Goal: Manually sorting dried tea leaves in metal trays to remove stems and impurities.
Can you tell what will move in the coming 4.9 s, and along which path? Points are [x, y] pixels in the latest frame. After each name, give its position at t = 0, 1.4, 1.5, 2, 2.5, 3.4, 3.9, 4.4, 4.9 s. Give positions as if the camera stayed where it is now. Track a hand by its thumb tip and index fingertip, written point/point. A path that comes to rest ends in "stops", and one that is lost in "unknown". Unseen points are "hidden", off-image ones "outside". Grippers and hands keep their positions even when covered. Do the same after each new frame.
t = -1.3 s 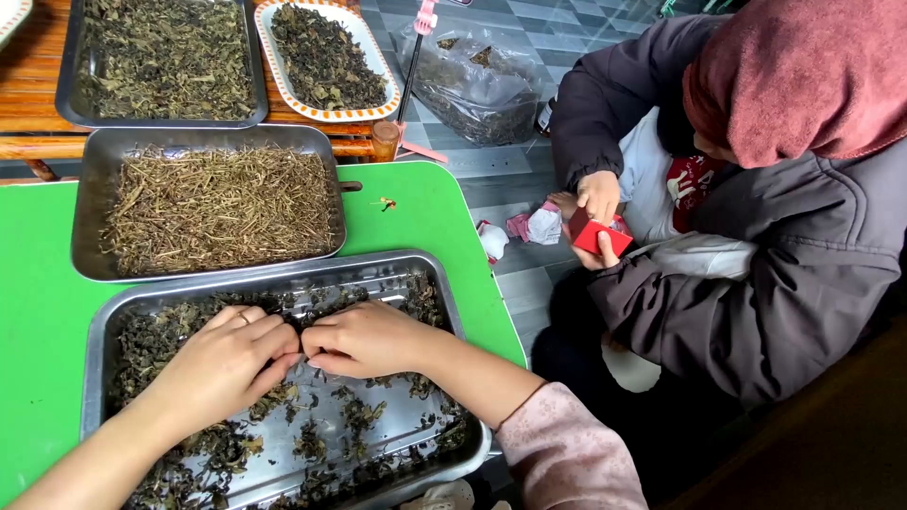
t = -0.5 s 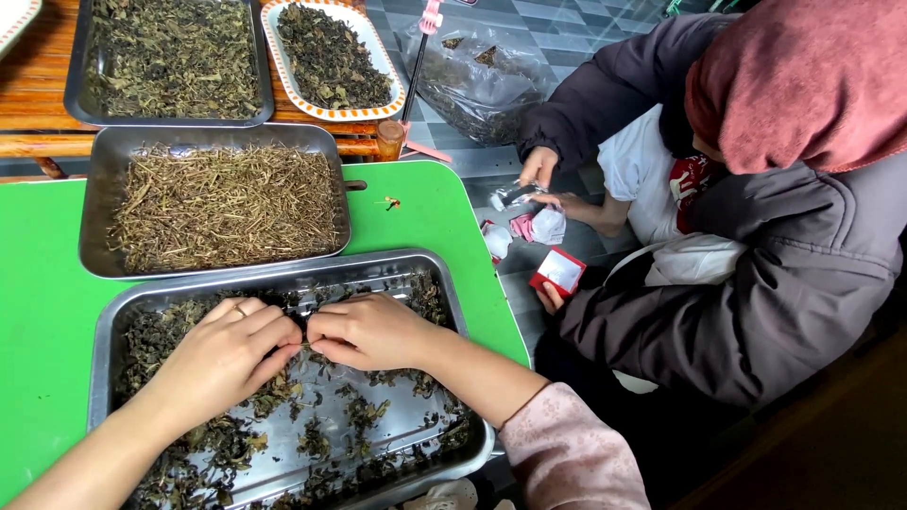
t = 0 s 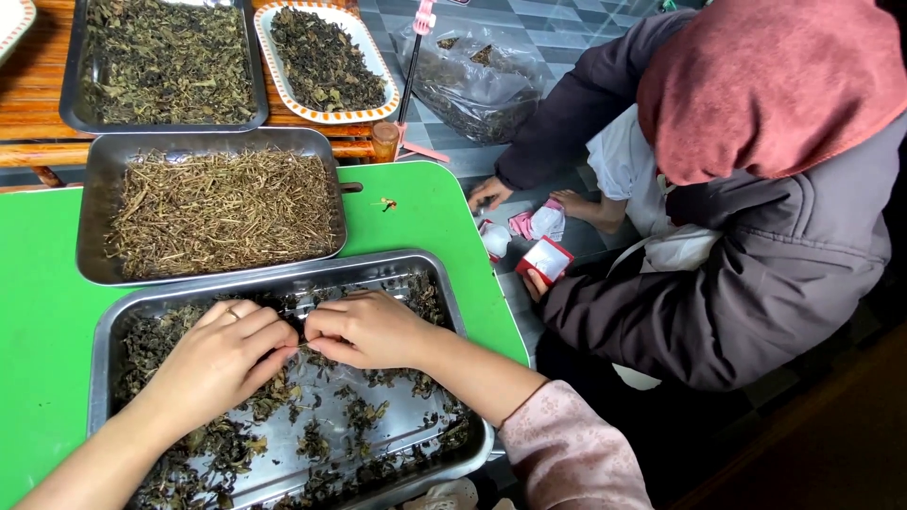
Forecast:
thin dried tea stem: [302, 344] [300, 336] [299, 337] [301, 323] [304, 321] hidden hidden hidden hidden
left hand: [294, 354]/[289, 347] [289, 347]/[285, 342] [289, 344]/[284, 341] [280, 331]/[272, 336] [280, 335]/[275, 332] [279, 335]/[274, 331] [258, 323]/[257, 325] [227, 305]/[235, 294] [237, 310]/[243, 291]
right hand: [315, 339]/[316, 338] [314, 332]/[314, 333] [315, 329]/[315, 331] [315, 318]/[318, 322] [315, 319]/[321, 320] [297, 214]/[291, 215] [271, 299]/[280, 292] [273, 405]/[213, 347] [275, 351]/[254, 320]

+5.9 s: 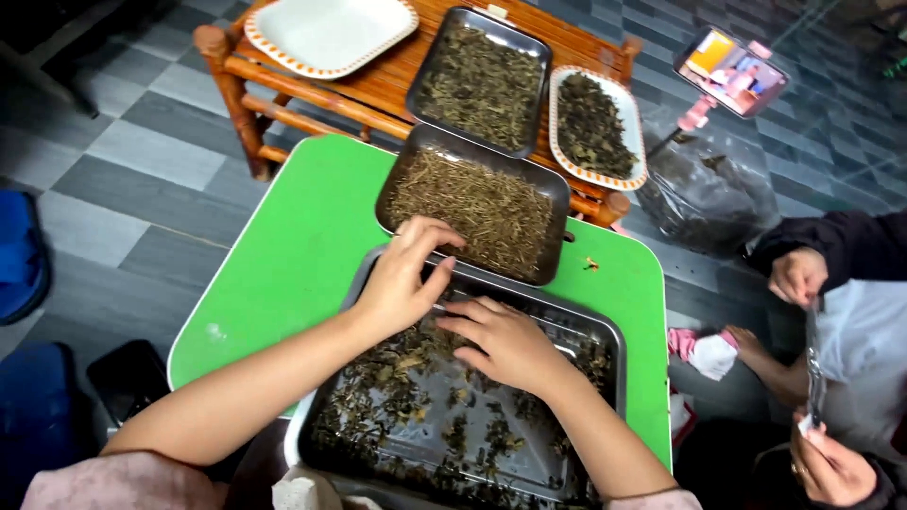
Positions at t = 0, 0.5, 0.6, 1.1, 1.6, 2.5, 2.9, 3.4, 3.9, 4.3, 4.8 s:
left hand: [449, 260]/[462, 247] [463, 311]/[469, 308] [464, 334]/[470, 320] [458, 317]/[458, 310] [448, 353]/[445, 340] [430, 335]/[417, 327] [435, 328]/[431, 326] [451, 325]/[447, 324] stops
right hand: [458, 349]/[441, 324] [494, 306]/[480, 300] [495, 306]/[481, 299] [486, 345]/[478, 345] [484, 350]/[483, 345] [472, 343]/[463, 334] [471, 332]/[467, 318] [476, 324]/[479, 321] [478, 322]/[482, 323] [475, 323]/[479, 322] [473, 323]/[474, 318]

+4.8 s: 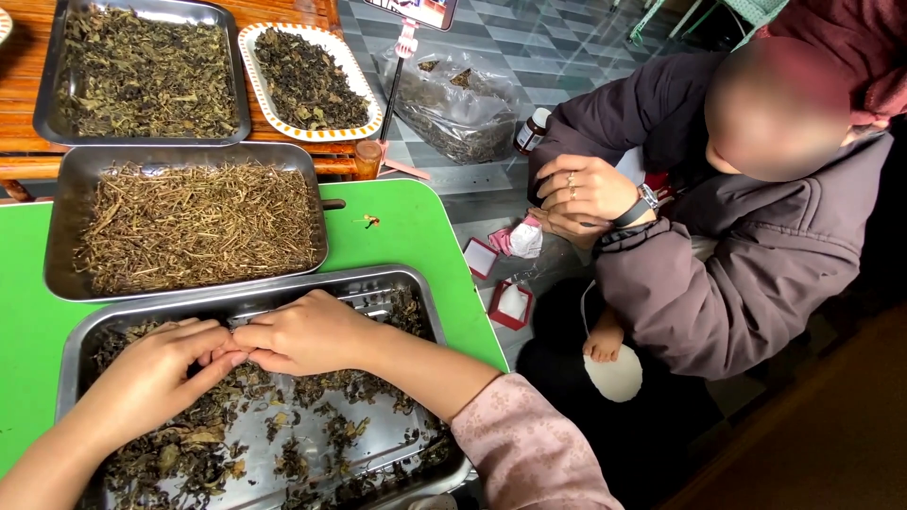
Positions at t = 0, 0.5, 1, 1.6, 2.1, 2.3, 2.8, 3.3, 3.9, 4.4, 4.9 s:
right hand: [251, 348]/[250, 342] [250, 344]/[250, 342] [629, 183]/[683, 149] [555, 275]/[587, 243] [542, 268]/[578, 257] [542, 261]/[577, 242] [544, 275]/[611, 250] [563, 251]/[622, 226] [656, 222]/[627, 197] [657, 238]/[624, 216] [666, 206]/[746, 182]

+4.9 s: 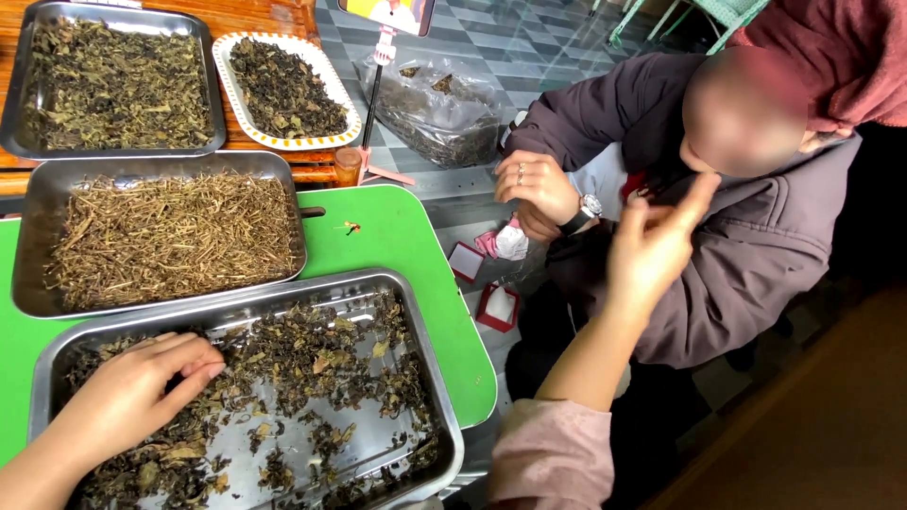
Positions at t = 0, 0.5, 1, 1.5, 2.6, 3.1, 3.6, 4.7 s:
right hand: [641, 205]/[716, 180] [262, 404]/[235, 378] [231, 391]/[216, 369] [255, 373]/[251, 371] [234, 378]/[221, 368] [239, 394]/[242, 381] [242, 402]/[247, 387] [240, 402]/[243, 385]

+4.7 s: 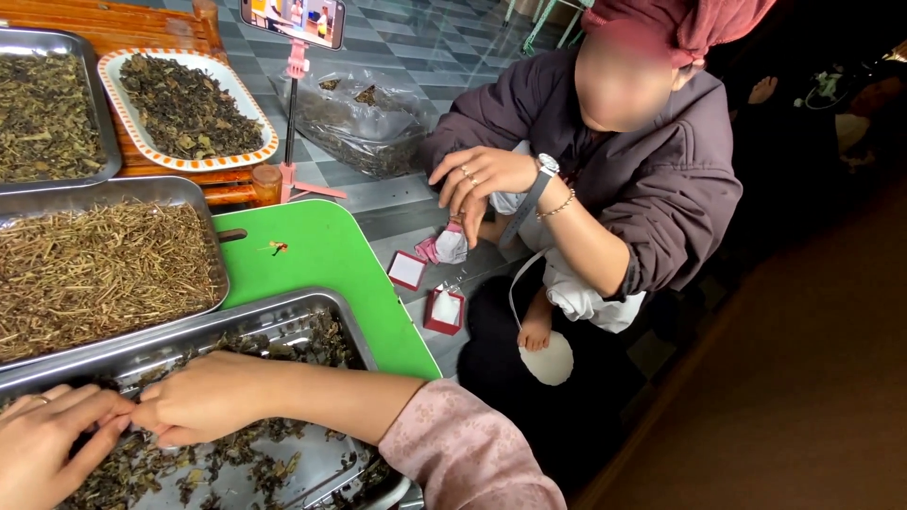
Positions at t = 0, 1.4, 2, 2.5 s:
left hand: [122, 422]/[137, 417] [129, 423]/[115, 420] [127, 412]/[129, 411] [122, 404]/[122, 407]
right hand: [166, 444]/[168, 426] [151, 432]/[136, 417] [146, 409]/[151, 398] [137, 410]/[145, 390]

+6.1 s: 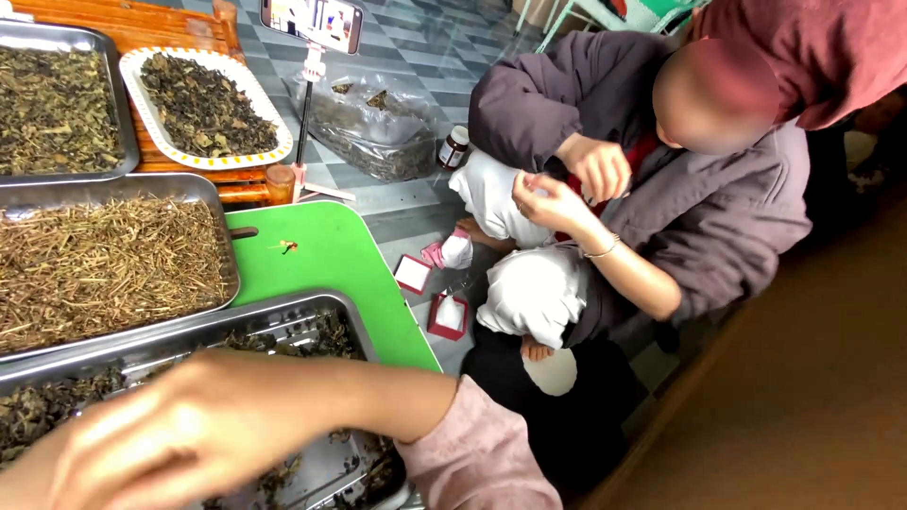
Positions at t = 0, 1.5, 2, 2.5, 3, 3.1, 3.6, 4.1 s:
left hand: [62, 468]/[88, 434] [136, 438]/[132, 429] [135, 428]/[124, 429] [133, 425]/[111, 433] [136, 410]/[129, 408] [137, 413]/[135, 408] [136, 422]/[135, 417] [141, 419]/[148, 412]
right hand: outside [187, 444]/[202, 413] [215, 443]/[209, 407] [224, 393]/[210, 398] [206, 396]/[189, 406] [186, 419]/[166, 406] [161, 425]/[166, 405] [162, 428]/[162, 396]

